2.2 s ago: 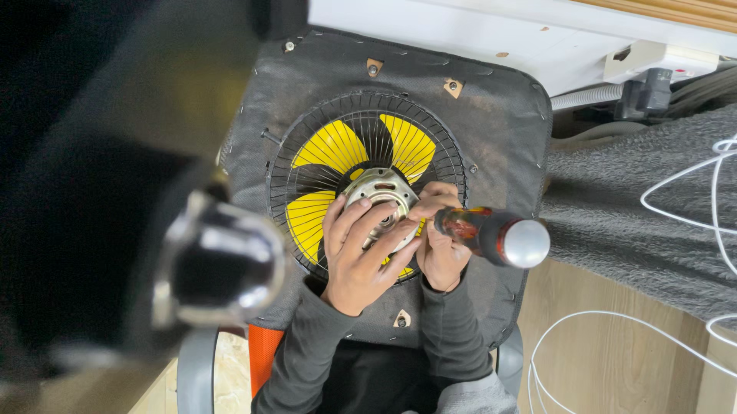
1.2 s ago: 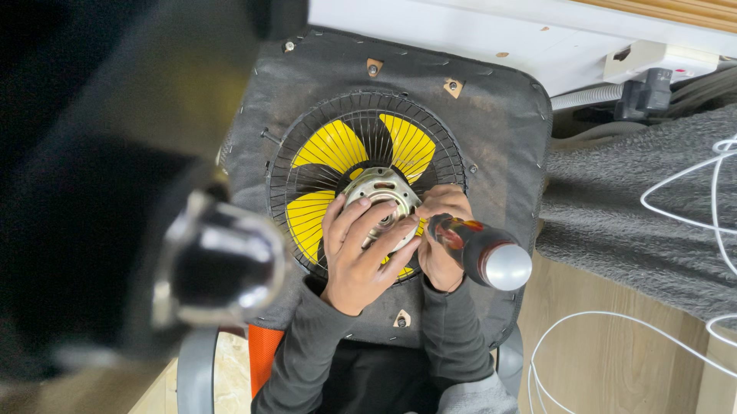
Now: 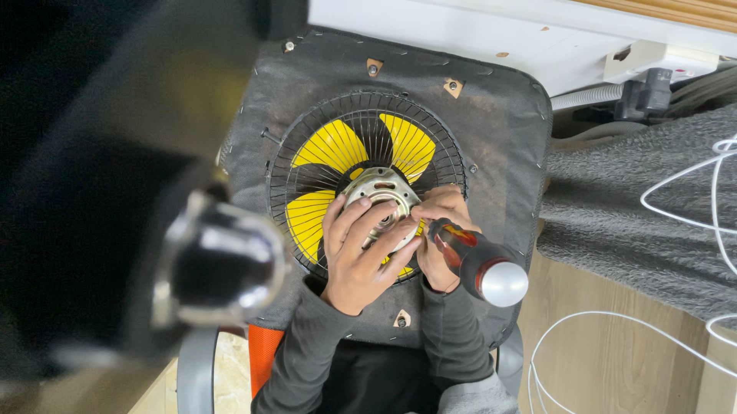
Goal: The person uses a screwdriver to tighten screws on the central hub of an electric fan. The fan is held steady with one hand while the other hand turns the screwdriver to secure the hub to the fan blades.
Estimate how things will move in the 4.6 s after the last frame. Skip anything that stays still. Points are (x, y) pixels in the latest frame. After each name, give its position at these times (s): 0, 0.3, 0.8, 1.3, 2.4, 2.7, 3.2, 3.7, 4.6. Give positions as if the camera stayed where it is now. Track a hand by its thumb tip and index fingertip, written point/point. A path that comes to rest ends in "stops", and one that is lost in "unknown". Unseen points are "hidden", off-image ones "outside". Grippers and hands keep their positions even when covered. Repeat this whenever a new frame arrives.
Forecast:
red and black screwdriver: (462, 250) (462, 247) (461, 256) (463, 256) (462, 254) (459, 254) (460, 256) (458, 256) (456, 264)
left hand: (414, 239)/(410, 226) (414, 240)/(410, 226) (413, 240)/(408, 226) (412, 241)/(409, 227) (412, 241)/(408, 228) (413, 239)/(395, 213) (412, 240)/(406, 218) (413, 240)/(405, 218) (412, 240)/(399, 214)

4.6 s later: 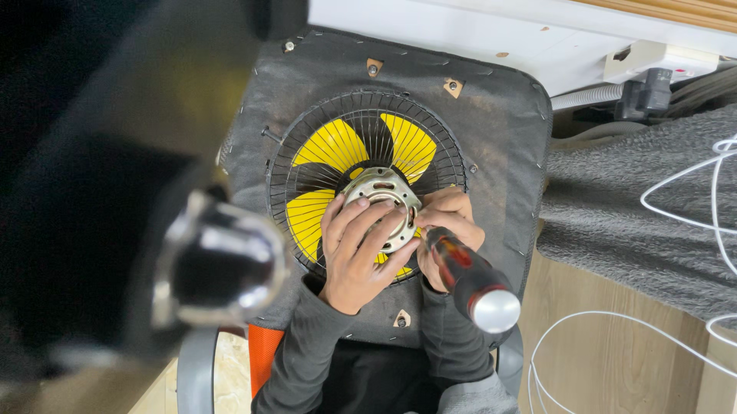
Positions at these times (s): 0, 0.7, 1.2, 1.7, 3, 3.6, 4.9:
red and black screwdriver: (457, 265) (459, 256) (456, 256) (461, 253) (462, 253) (461, 248) (461, 262)

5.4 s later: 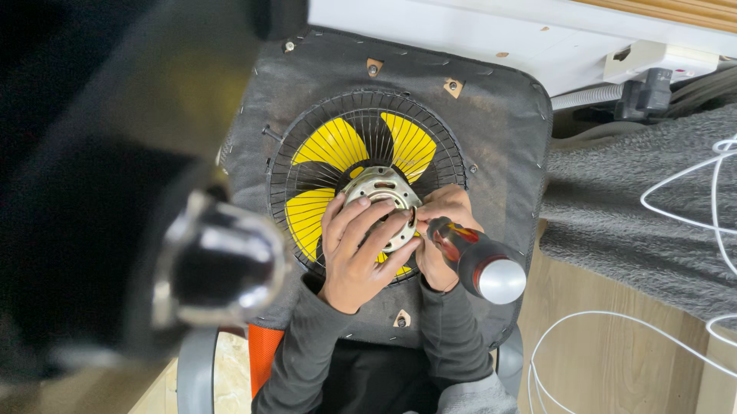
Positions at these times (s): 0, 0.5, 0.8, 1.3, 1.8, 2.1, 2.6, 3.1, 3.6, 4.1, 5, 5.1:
red and black screwdriver: (461, 247) (462, 246) (465, 247) (471, 239) (457, 256) (460, 255) (460, 258) (460, 250) (456, 257) (459, 263) (558, 158) (543, 147)
left hand: (414, 240)/(405, 218) (413, 241)/(405, 219) (414, 241)/(404, 219) (414, 240)/(405, 218) (412, 240)/(404, 218) (411, 241)/(405, 217) (412, 242)/(404, 218) (413, 241)/(403, 217) (413, 239)/(403, 217) (410, 240)/(403, 216) (389, 248)/(328, 205) (380, 250)/(315, 200)
right hand: (412, 225)/(421, 217) (414, 228)/(414, 215) (417, 227)/(411, 214) (420, 212)/(422, 211) (412, 227)/(414, 216) (414, 229)/(409, 217) (414, 230)/(410, 217) (412, 226)/(415, 213) (410, 225)/(417, 213) (409, 225)/(422, 217) (483, 193)/(471, 197) (479, 191)/(464, 196)

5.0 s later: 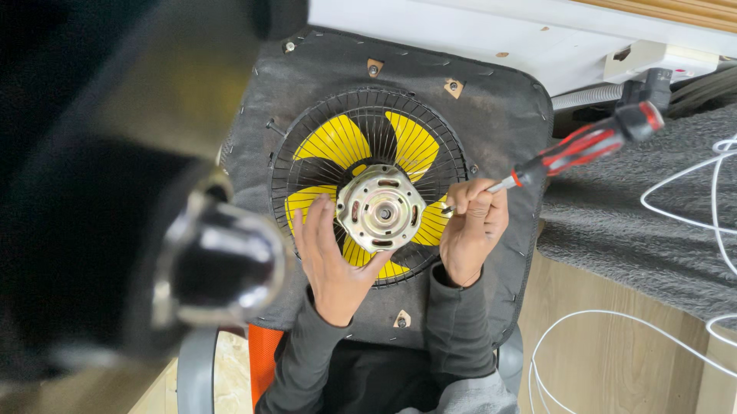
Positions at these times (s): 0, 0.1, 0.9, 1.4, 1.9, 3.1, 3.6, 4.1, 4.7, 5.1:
red and black screwdriver: (558, 159) (543, 147) (531, 132) (508, 129) (486, 138) (517, 188) (480, 217) (454, 213) (465, 204) (451, 199)
left hand: (389, 248)/(329, 205) (380, 250)/(316, 200) (351, 225)/(335, 165) (333, 209)/(322, 161) (291, 200)/(279, 170) (389, 226)/(366, 172) (403, 232)/(388, 194) (414, 206)/(417, 193) (411, 202)/(412, 195) (411, 203)/(410, 194)
right hand: (484, 193)/(472, 197) (479, 191)/(464, 196) (493, 186)/(474, 193) (489, 181)/(473, 192) (487, 194)/(469, 205) (432, 199)/(430, 196) (416, 203)/(423, 201) (413, 212)/(411, 197) (422, 209)/(421, 191) (415, 201)/(433, 178)

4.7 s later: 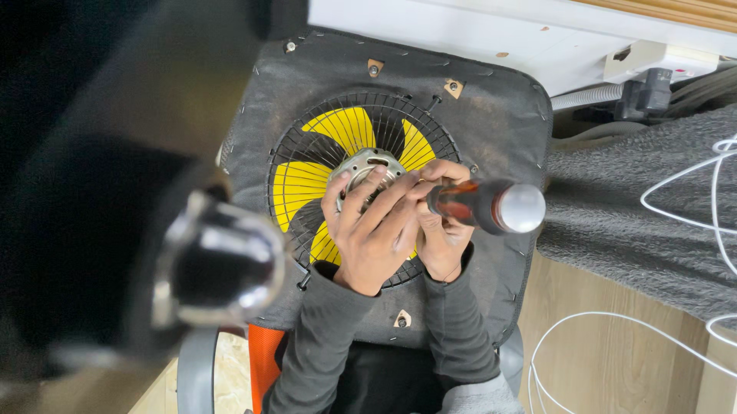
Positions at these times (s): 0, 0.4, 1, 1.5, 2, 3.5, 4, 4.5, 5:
red and black screwdriver: (464, 204) (450, 198) (447, 214) (447, 216) (440, 227) (443, 223) (443, 223) (443, 226) (444, 232)
left hand: (410, 201)/(412, 194) (410, 203)/(409, 194) (410, 202)/(406, 205) stops
right hand: (421, 208)/(421, 191) (414, 200)/(432, 178) (413, 210)/(409, 198) (409, 212)/(411, 197) (400, 209)/(407, 201) (399, 212)/(410, 200) (398, 207)/(405, 201) (396, 210)/(407, 201) (400, 213)/(408, 203)

